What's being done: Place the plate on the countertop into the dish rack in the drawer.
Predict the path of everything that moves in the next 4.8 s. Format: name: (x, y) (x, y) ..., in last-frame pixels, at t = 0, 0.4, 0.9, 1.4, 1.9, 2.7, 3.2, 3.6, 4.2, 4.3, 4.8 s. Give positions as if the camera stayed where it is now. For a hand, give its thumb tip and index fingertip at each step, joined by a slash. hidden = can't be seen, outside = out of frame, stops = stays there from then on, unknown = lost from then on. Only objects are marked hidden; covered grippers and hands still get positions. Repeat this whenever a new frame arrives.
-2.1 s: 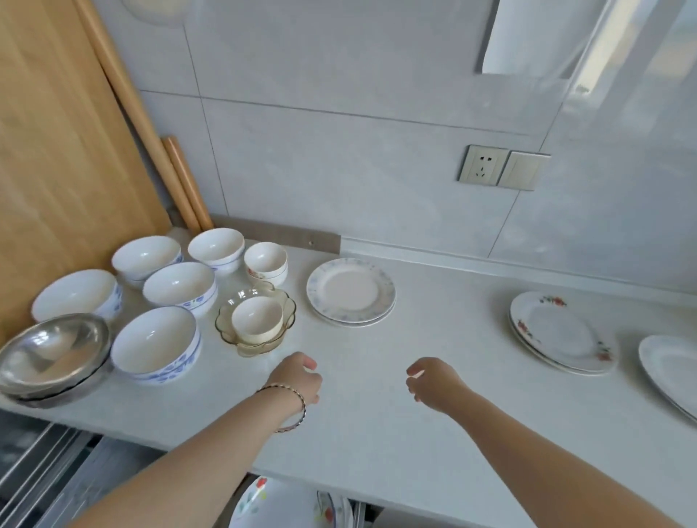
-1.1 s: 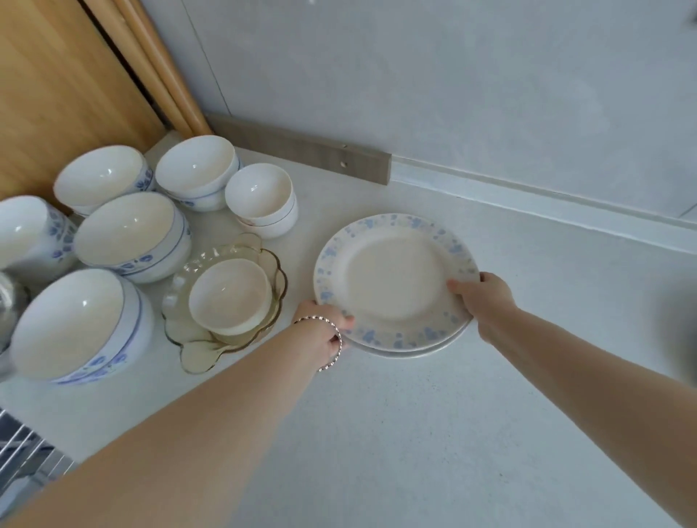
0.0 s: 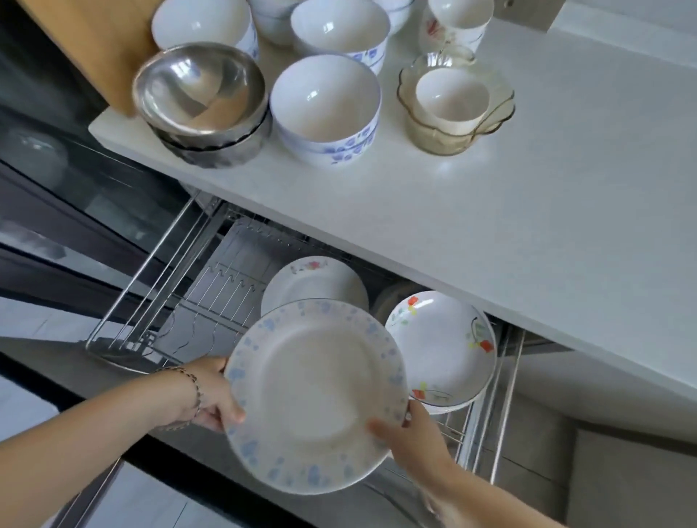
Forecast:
stack of blue-flowered plates: (316, 395) (303, 320) (315, 309) (315, 305) (324, 305) stops
stack of red-flowered plates: outside outside outside outside outside outside outside outside outside outside (382, 333)
left hand: (231, 430)/(252, 392) (257, 340)/(250, 325) (264, 309)/(261, 300) (265, 320)/(260, 298) (337, 334)/(345, 338) outside outside outside outside outside (329, 415)/(324, 372)
right hand: (369, 426)/(377, 411) (333, 342)/(349, 329) (343, 350)/(355, 339) (341, 353)/(358, 349) (404, 375)/(392, 368) outside outside outside outside outside (450, 403)/(477, 379)

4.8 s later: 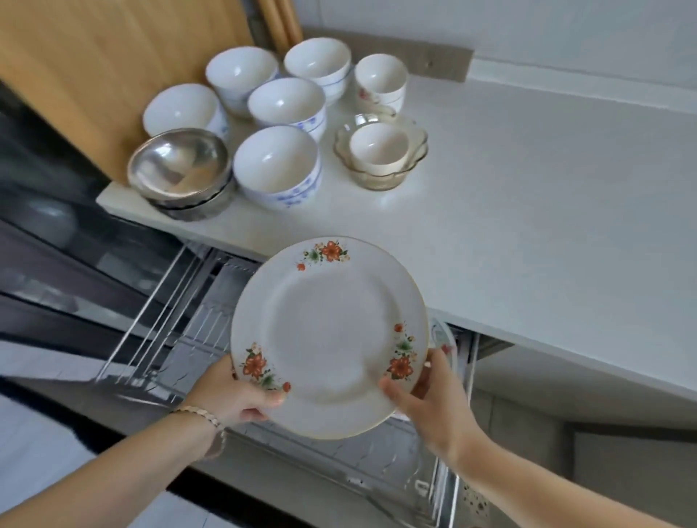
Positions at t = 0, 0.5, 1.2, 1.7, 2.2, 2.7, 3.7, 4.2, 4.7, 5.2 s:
stack of red-flowered plates: (330, 336) (263, 356) (294, 328) (293, 326) (293, 318) stops
stack of blue-flowered plates: outside outside outside outside outside outside outside outside (563, 325) (309, 411)
left hand: (285, 404)/(281, 371) (228, 399)/(228, 383) (270, 349)/(246, 349) (265, 352)/(251, 344) (351, 325)/(359, 329) (680, 307)/outside outside outside (495, 361)/(474, 328) (236, 443)/(245, 417)
right hand: (378, 384)/(398, 363) (294, 386)/(309, 378) (318, 370)/(319, 367) (318, 366)/(316, 375) (389, 348)/(388, 363) outside outside outside (660, 335)/(643, 338) (378, 413)/(374, 422)

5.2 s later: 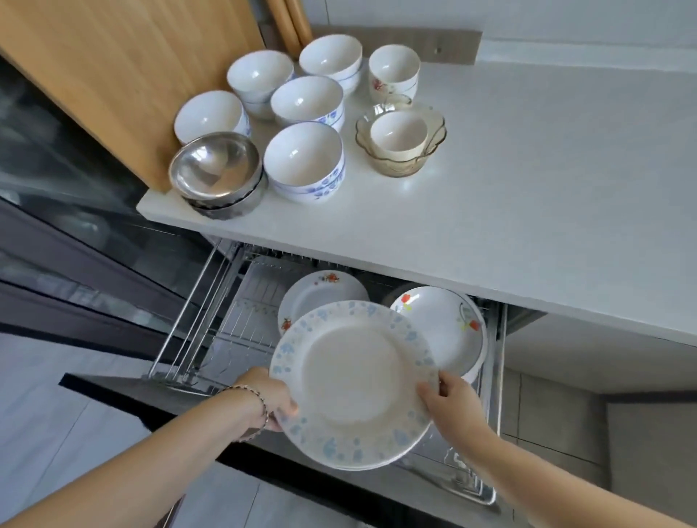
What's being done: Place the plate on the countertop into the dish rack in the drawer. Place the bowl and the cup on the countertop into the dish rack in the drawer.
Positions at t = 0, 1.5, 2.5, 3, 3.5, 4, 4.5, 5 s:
stack of blue-flowered plates: (354, 384) (310, 298) (312, 301) (309, 300) (262, 275) (262, 275) (262, 275) (320, 311)
stack of steel bowls: (218, 173) (218, 173) (218, 173) (218, 173) (218, 173) (240, 182) (215, 264) (230, 316)
left hand: (291, 416)/(294, 395) (290, 310)/(282, 303) (315, 286)/(311, 292) (310, 283)/(297, 295) (253, 276)/(260, 277) (187, 171)/(193, 177) (177, 268)/(182, 249) (214, 337)/(220, 340)
right hand: (418, 383)/(415, 391) (352, 344)/(362, 342) (346, 343)/(345, 345) (348, 337)/(350, 345) (314, 319)/(312, 326) (227, 187)/(243, 183) (235, 270)/(245, 248) (313, 354)/(320, 367)

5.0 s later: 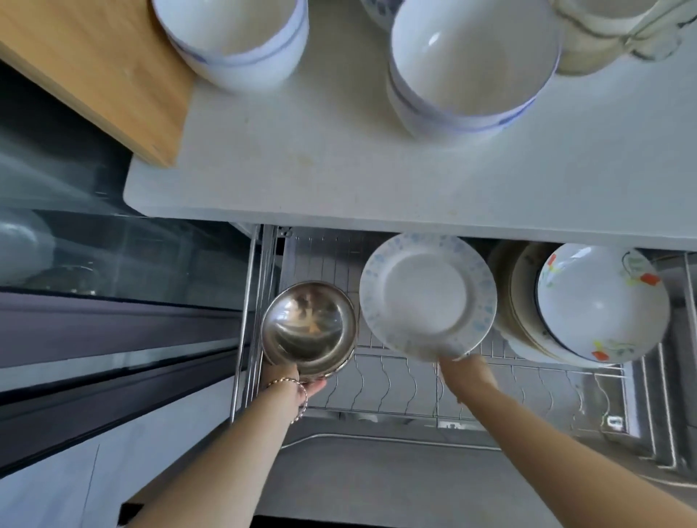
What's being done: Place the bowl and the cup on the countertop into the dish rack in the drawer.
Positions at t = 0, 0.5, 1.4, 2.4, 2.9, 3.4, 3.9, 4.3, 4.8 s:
stack of steel bowls: (309, 330) (307, 388) (315, 382) stops
stack of blue-and-white bowls: (474, 60) (474, 60) (474, 60) (474, 60) (474, 60) (463, 63) (590, 355) (584, 438) (601, 413)
left hand: (299, 364)/(300, 361) (267, 378)/(266, 343) (366, 264)/(374, 279) (398, 246)/(386, 275) (412, 288)/(412, 289) (422, 67)/(397, 86) (522, 350)/(536, 307) (540, 425)/(537, 401) (563, 411)/(558, 391)
right hand: (446, 358)/(452, 368) (441, 353)/(443, 357) (460, 322)/(469, 317) (467, 327)/(469, 322) (476, 332)/(476, 323) (492, 103)/(486, 112) (648, 402)/(646, 342) (633, 443)/(620, 442) (664, 420)/(637, 397)

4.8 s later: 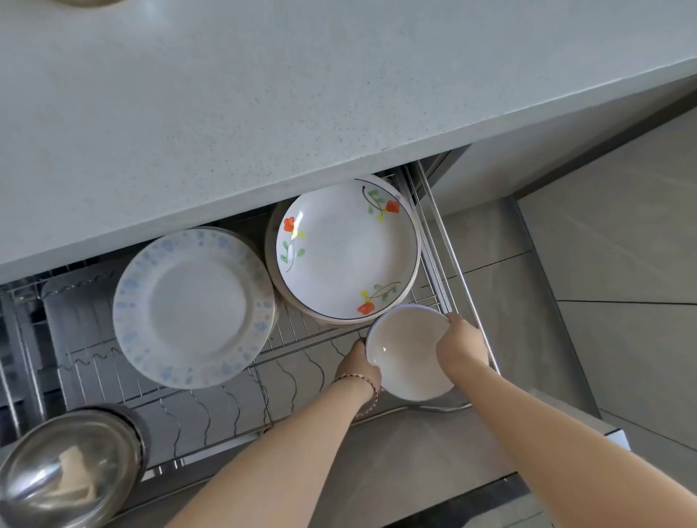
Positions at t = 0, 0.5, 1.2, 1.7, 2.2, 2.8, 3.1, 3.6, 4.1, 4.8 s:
stack of blue-and-white bowls: (412, 353) (414, 355) (420, 340) stops
scalloped glass dish with white cup: outside outside outside outside outside outside (28, 332) (77, 323) (80, 322) (69, 324)
left hand: (374, 369)/(376, 345) (376, 372)/(357, 343) outside outside outside (7, 421)/(15, 397) (40, 362)/(35, 352) (72, 352)/(83, 337) (66, 373)/(71, 363) outside
right hand: (458, 339)/(442, 322) (459, 351)/(461, 332) outside/(105, 17) outside (2, 393)/outside (75, 401)/(58, 405) (142, 365)/(130, 361) (172, 365)/(150, 367) (175, 364)/(155, 366) outside

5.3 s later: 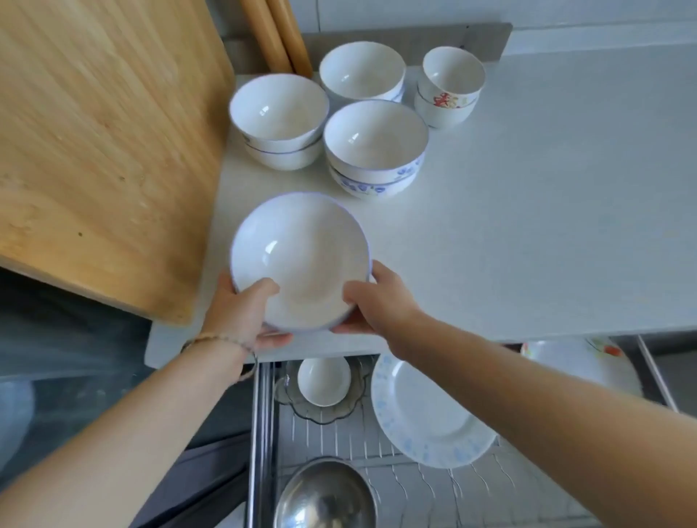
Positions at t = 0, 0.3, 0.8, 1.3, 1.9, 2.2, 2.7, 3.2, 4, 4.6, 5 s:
stack of blue-and-white bowls: (636, 483) (636, 483) (636, 483) (610, 471) (603, 466) hidden hidden hidden hidden hidden hidden
stack of blue-and-white bowls: (301, 261) (497, 413) outside outside (663, 512) (658, 507) (655, 503) (681, 506) stops
stack of blue-and-white bowls: (376, 147) (376, 147) (376, 147) (376, 147) (376, 147) (376, 147) (376, 147) (376, 147) (389, 165) outside (537, 506)
left hand: (275, 287)/(258, 272) (445, 435)/(450, 372) (621, 482)/(638, 514) (592, 481)/(578, 464) (585, 486)/(579, 461) (614, 467)/(607, 470) (613, 510)/(587, 471) (507, 390)/(542, 392) (304, 279)/(315, 268) (482, 498)/(485, 466) (488, 504)/(486, 485)
right hand: (345, 294)/(340, 274) (563, 472)/(538, 421) outside outside/(689, 445) (670, 456)/(618, 436) (662, 453)/(617, 434) (680, 466)/(647, 440) (621, 380)/(593, 365) (410, 205)/(404, 199) (618, 524)/(563, 469) (589, 510)/(568, 475)

